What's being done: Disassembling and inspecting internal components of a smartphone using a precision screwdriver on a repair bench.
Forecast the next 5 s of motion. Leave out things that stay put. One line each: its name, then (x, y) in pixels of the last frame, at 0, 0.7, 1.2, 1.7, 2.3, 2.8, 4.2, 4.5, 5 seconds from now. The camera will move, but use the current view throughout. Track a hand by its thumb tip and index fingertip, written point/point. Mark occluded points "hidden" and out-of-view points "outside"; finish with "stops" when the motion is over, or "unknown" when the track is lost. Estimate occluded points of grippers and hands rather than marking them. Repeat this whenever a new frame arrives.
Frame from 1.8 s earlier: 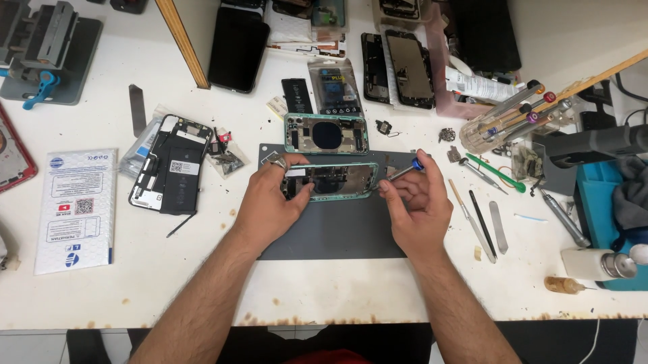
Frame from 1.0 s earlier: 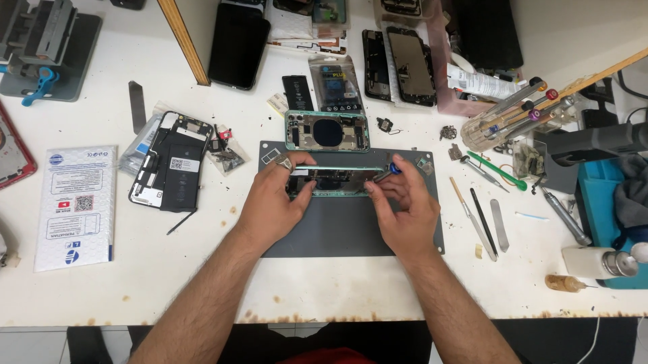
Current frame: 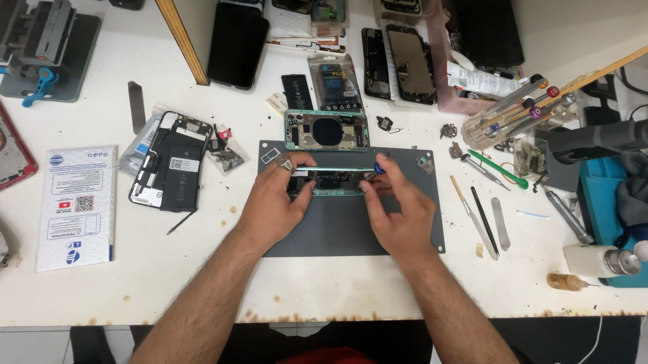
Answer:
blue-capped precision screwdriver: (371, 177) (374, 177) (378, 175) (377, 173) (376, 175) (375, 177) (407, 182) (407, 178) (421, 176)
right hand: (367, 185)/(380, 155) (375, 178)/(384, 154) (373, 178)/(388, 151) (375, 179)/(388, 150) (379, 179)/(388, 152) (381, 181)/(387, 154) (401, 190)/(399, 177) (402, 187)/(399, 174) (409, 183)/(407, 166)

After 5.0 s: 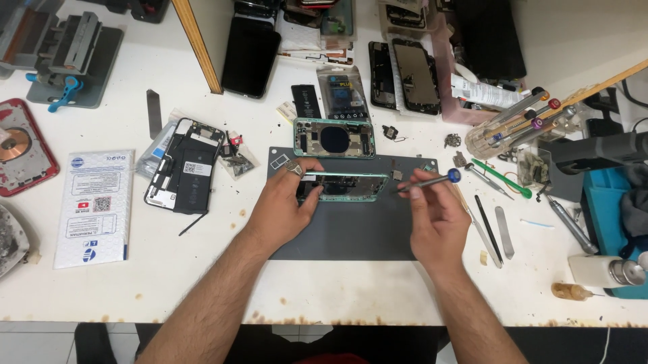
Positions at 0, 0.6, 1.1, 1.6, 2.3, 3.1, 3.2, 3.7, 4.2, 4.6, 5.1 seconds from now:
blue-capped precision screwdriver: (425, 183) (375, 184) (372, 182) stops
right hand: (414, 189)/(412, 173) (367, 194)/(389, 161) (364, 193)/(385, 161) (363, 190)/(378, 159) (365, 191)/(376, 164) (369, 192)/(378, 165) (366, 190)/(378, 165) (371, 188)/(374, 165) (366, 186)/(372, 163) (368, 182)/(375, 158) (370, 182)/(379, 160)

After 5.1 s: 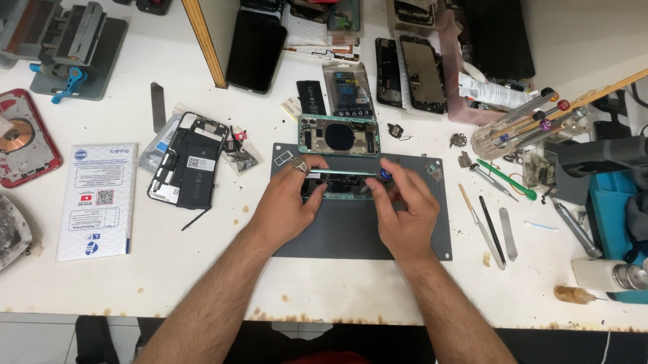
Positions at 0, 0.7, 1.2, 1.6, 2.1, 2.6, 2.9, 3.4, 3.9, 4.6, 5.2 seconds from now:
blue-capped precision screwdriver: (375, 182) (377, 181) (377, 180) (374, 180) (375, 181) (427, 180) (418, 191) (430, 192) (456, 193) (368, 231) (399, 221)
left hand: (321, 188)/(326, 167) (321, 188)/(326, 168) (321, 186)/(326, 165) (321, 186)/(326, 165) (321, 186)/(326, 165) (321, 190)/(325, 168) (320, 189)/(325, 168) (320, 189)/(324, 167) (313, 191)/(316, 170) (313, 196)/(316, 176) (312, 196)/(316, 175)
right hand: (376, 181)/(387, 158) (378, 184)/(387, 157) (379, 184)/(386, 159) (374, 188)/(385, 159) (370, 191)/(395, 159) (415, 189)/(419, 172) (412, 198)/(411, 187) (425, 196)/(428, 182) (447, 195)/(448, 182) (366, 221)/(361, 210) (393, 218)/(393, 207)

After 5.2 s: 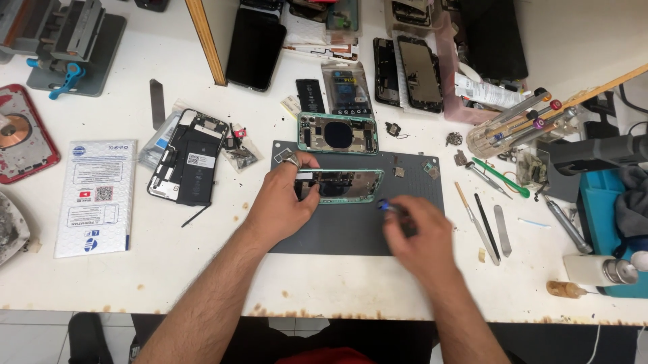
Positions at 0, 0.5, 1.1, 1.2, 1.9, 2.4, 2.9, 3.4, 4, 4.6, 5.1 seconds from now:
mint green phone housing with logic board: (336, 186) (337, 188) (336, 187) (337, 187) (337, 188) (338, 188) (337, 188) (337, 188) (316, 187) (267, 200) (271, 213)
blue-capped precision screwdriver: (400, 216) (464, 238) (475, 240) stops
black tweezers: (487, 225) (487, 225) (497, 221) (513, 205) (398, 238) (391, 235) (390, 233) (390, 235) (416, 238) stops
left hand: (313, 194)/(316, 173) (313, 190)/(317, 170) (314, 188)/(315, 172) (315, 188)/(316, 172) (313, 190)/(317, 171) (314, 187)/(317, 168) (313, 188)/(317, 168) (312, 188)/(317, 169) (294, 197)/(294, 175) (254, 212)/(237, 186) (263, 252)/(235, 207)
right hand: (391, 215)/(392, 204) (462, 238)/(466, 226) (490, 227)/(492, 221) (495, 218)/(499, 218) (375, 229)/(373, 215) (369, 228)/(367, 216) (368, 226)/(366, 214) (370, 228)/(366, 217) (389, 226)/(387, 216) stops

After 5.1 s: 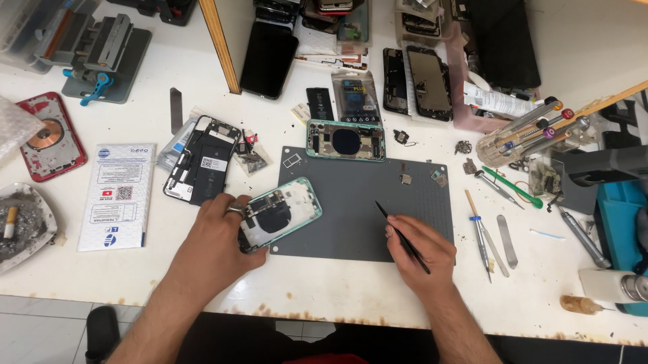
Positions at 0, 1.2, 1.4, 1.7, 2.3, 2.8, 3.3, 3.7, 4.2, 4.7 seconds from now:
mint green phone housing with logic board: (277, 213) (246, 207) stops
mint green phone housing with bare metal interior: (345, 141) (345, 141) (345, 141) (351, 141) (354, 177) (356, 190) stops
black tweezers: (403, 238) (404, 237) (405, 235) (408, 236) (414, 239) (399, 239) (390, 238) stops
left hand: (269, 251)/(243, 206) (323, 190)/(303, 130) (338, 174)/(328, 118) (341, 159)/(334, 130) (334, 195)/(347, 153) (333, 202)/(350, 171) (331, 202)/(351, 174) stops
right hand: (390, 230)/(387, 220) (391, 229)/(390, 218) (392, 228)/(390, 217) (393, 229)/(392, 217) (397, 231)/(398, 219) (384, 232)/(384, 220) (376, 230)/(373, 219) stops

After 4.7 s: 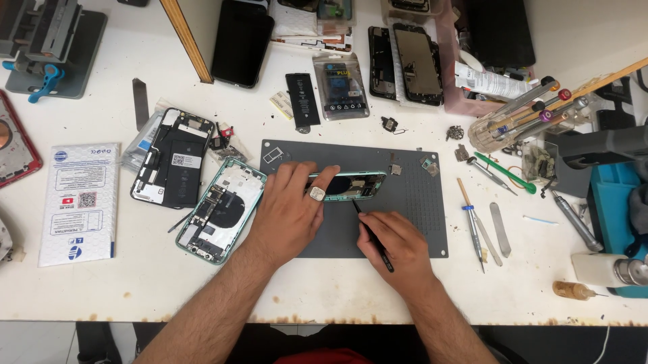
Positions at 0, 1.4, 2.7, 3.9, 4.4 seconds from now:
blue-capped precision screwdriver: (476, 238) (476, 238) (476, 238) (429, 196) (425, 196)
black tweezers: (374, 238) (371, 236) (501, 219) stops
right hand: (361, 226)/(357, 218) (359, 226)/(353, 218) (518, 227)/(496, 202) (415, 205)/(423, 190) (411, 206)/(417, 191)

